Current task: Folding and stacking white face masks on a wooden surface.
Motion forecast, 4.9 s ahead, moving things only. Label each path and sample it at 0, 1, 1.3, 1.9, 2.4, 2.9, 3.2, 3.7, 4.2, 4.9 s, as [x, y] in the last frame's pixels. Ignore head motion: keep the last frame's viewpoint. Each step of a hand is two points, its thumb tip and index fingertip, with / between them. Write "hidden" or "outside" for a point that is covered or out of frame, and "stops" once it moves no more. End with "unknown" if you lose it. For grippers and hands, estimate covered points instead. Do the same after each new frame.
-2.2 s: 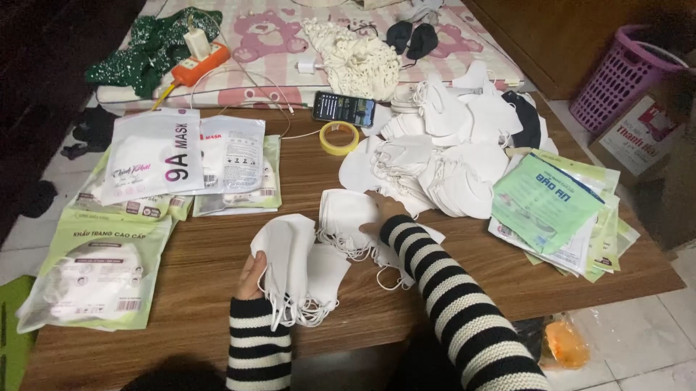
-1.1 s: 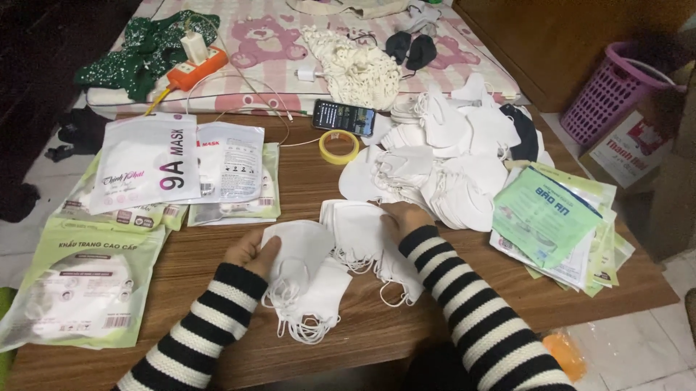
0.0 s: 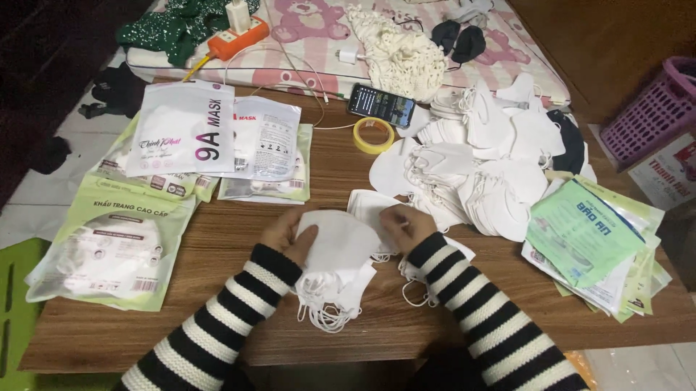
stack of white face masks: [335, 248] [313, 228] [330, 250] [313, 239] [312, 245] [304, 235] [310, 244] [329, 254] [328, 249] [319, 243]
white face mask: [370, 210] [382, 222] [348, 247] hidden hidden hidden hidden hidden hidden hidden
white face mask: hidden hidden hidden [373, 213] [375, 214] [380, 202] [355, 232] [338, 246] [344, 240] hidden
left hand: [312, 224]/[316, 207] [312, 220]/[306, 217] [331, 237]/[324, 229] [289, 220]/[293, 220] [296, 225]/[294, 225] [290, 219]/[290, 218] [299, 225]/[297, 224] [308, 229]/[310, 232] [303, 225]/[307, 228] [294, 223]/[302, 225]
right hand: [382, 220]/[382, 214] [397, 212]/[402, 205] [363, 235]/[366, 228] [383, 225]/[398, 202] [391, 216]/[399, 204] [409, 199]/[415, 191] [381, 224]/[382, 211] [368, 238]/[361, 223] [378, 227]/[372, 216] [395, 211]/[391, 203]

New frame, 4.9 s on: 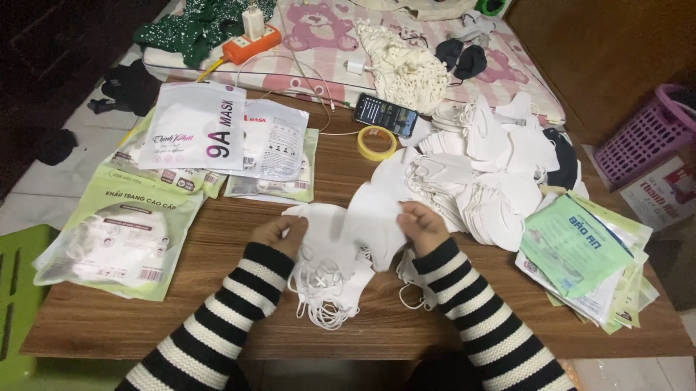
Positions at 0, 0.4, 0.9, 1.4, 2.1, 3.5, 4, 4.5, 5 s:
stack of white face masks: [324, 241] [334, 252] [334, 253] [333, 253] [331, 244] [344, 278] [344, 258] [337, 274] [336, 274]
white face mask: [373, 223] [339, 247] hidden hidden hidden hidden hidden hidden hidden
white face mask: hidden [377, 214] [377, 214] [377, 220] [397, 205] hidden hidden hidden hidden
white face mask: hidden hidden hidden hidden [424, 267] [425, 270] [423, 275] [382, 278] [384, 277]
left hand: [301, 221]/[309, 223] [325, 238]/[322, 238] [312, 235]/[311, 227] [313, 242]/[324, 237] [317, 233]/[316, 226] [329, 248]/[327, 242] [326, 233]/[329, 232] [365, 243]/[359, 258] [366, 271]/[369, 249]
right hand: [397, 214]/[394, 207] [366, 238]/[360, 232] [384, 236]/[399, 208] [392, 224]/[396, 212] [426, 198]/[426, 195] [429, 257]/[429, 240] [428, 251]/[424, 243] [386, 258]/[383, 247] [375, 254]/[376, 245]

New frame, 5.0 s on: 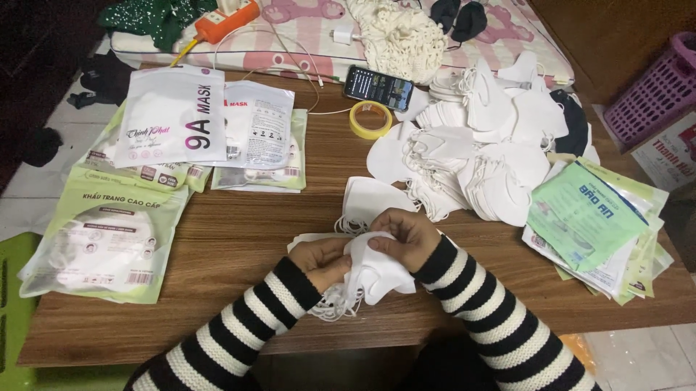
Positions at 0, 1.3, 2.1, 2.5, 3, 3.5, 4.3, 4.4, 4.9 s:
stack of white face masks: [326, 266] [347, 263] [319, 234] [307, 222] [320, 229] [308, 223] [327, 237] [329, 240] [292, 228]
white face mask: [377, 266] [355, 258] hidden hidden hidden hidden hidden hidden hidden
white face mask: [374, 200] [374, 200] [371, 206] [372, 211] [324, 225] hidden hidden hidden hidden
white face mask: hidden hidden hidden hidden [368, 194] [372, 203] [337, 231] [337, 234] hidden
left hand: [357, 261]/[360, 237] [349, 252]/[345, 233] [286, 222]/[301, 210] [295, 212]/[294, 204] [294, 217]/[296, 212] [277, 210]/[279, 206] [312, 216]/[311, 215] [315, 222]/[314, 220] [245, 214]/[250, 205]
right hand: [367, 242]/[368, 232] [358, 244]/[362, 235] [383, 217]/[392, 195] [392, 206]/[395, 199] [378, 214]/[379, 202] [379, 220]/[394, 197] [356, 248]/[355, 219] [351, 248]/[351, 219] [383, 216]/[393, 193]

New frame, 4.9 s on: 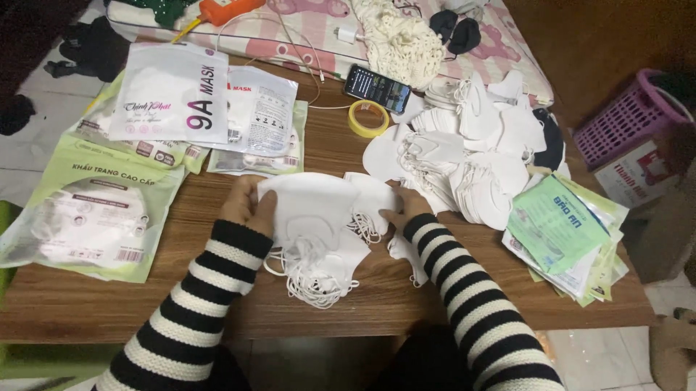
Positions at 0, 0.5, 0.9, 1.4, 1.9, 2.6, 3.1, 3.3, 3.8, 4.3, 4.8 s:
stack of white face masks: [307, 212] [309, 209] [311, 219] [333, 227] [339, 215] [336, 239] [344, 225] [344, 221] [342, 215] [331, 213] [349, 219]
white face mask: [372, 197] [379, 193] [395, 197] [352, 222] hidden hidden hidden hidden hidden hidden hidden
white face mask: hidden hidden hidden hidden hidden [399, 199] [353, 217] [347, 215] hidden hidden hidden
white face mask: hidden hidden hidden hidden hidden hidden [382, 180] [382, 180] [391, 197] [398, 195] [358, 213]
left hand: [263, 194]/[267, 186] [291, 205]/[298, 192] [290, 215]/[298, 207] [321, 211]/[308, 213] [314, 200]/[308, 198] [318, 219]/[314, 218] [312, 205]/[310, 200] [314, 197]/[321, 191] [315, 199]/[318, 191] [308, 195]/[311, 190] [326, 197]/[328, 192]
right hand: [383, 211]/[393, 189] [405, 191]/[412, 184] [425, 181]/[425, 175] [370, 201]/[366, 193] [411, 189]/[422, 181] [430, 191]/[433, 189] [387, 204]/[386, 202] [378, 207]/[376, 207] [404, 210]/[425, 198] [427, 198]/[427, 195] [384, 206]/[386, 205]

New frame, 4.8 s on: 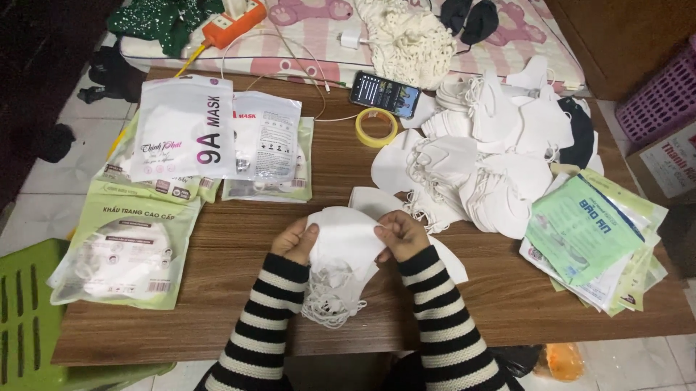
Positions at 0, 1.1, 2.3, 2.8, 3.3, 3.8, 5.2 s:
stack of white face masks: [340, 243] [305, 219] [315, 226] [305, 221] [294, 221] [328, 235] [301, 227]
white face mask: [374, 201] [373, 209] [323, 221] hidden hidden hidden hidden
white face mask: hidden hidden [372, 208] [376, 210] [382, 202] [335, 231] hidden
white face mask: hidden hidden hidden hidden hidden [375, 201] [363, 215]
left hand: [315, 224]/[319, 216] [278, 205]/[289, 193] [288, 215]/[290, 211] [276, 211]/[275, 209] [273, 211]/[278, 212] [310, 219]/[314, 220] [283, 210]/[287, 210]
right hand: [375, 228]/[378, 226] [377, 222]/[399, 198] [388, 211]/[392, 205] [381, 219]/[399, 201] [410, 196]/[409, 193] [351, 222]/[352, 219] [393, 203]/[391, 199]

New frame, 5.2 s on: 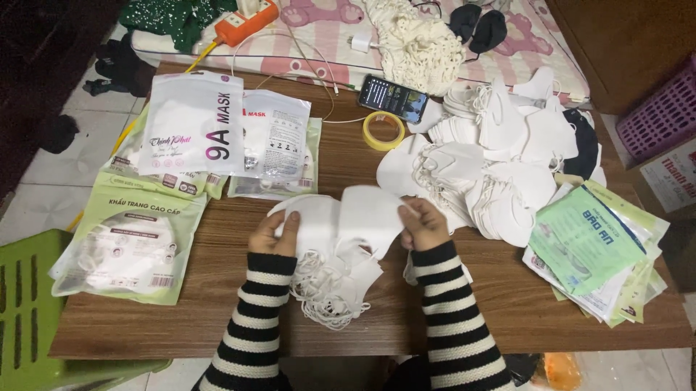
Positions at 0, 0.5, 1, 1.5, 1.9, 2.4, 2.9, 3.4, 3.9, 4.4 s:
stack of white face masks: [310, 228] [329, 234] [320, 229] [318, 228] [319, 228] [316, 229] [327, 233] [341, 251] [332, 233] [344, 243]
white face mask: [371, 218] [338, 229] hidden hidden hidden hidden hidden hidden hidden hidden
white face mask: hidden [376, 202] [379, 213] [381, 217] [390, 218] [383, 209] [334, 228] hidden hidden hidden
white face mask: hidden hidden hidden hidden hidden hidden [391, 206] [389, 219] [387, 214] [354, 238]
left hand: [293, 210]/[296, 211] [313, 218]/[315, 220] [294, 214]/[290, 201] [297, 221]/[302, 212] [298, 222]/[302, 213] [300, 217]/[302, 210] [308, 218]/[310, 218] [327, 231]/[329, 233] [311, 217]/[321, 222] [319, 224]/[327, 225]
right hand: [402, 208]/[400, 203] [377, 220]/[373, 216] [385, 223]/[403, 202] [397, 217]/[409, 209] [412, 214]/[419, 206] [405, 210]/[411, 213] [371, 215]/[374, 214] [406, 218]/[415, 210] [402, 210]/[404, 210] [373, 237]/[381, 228]

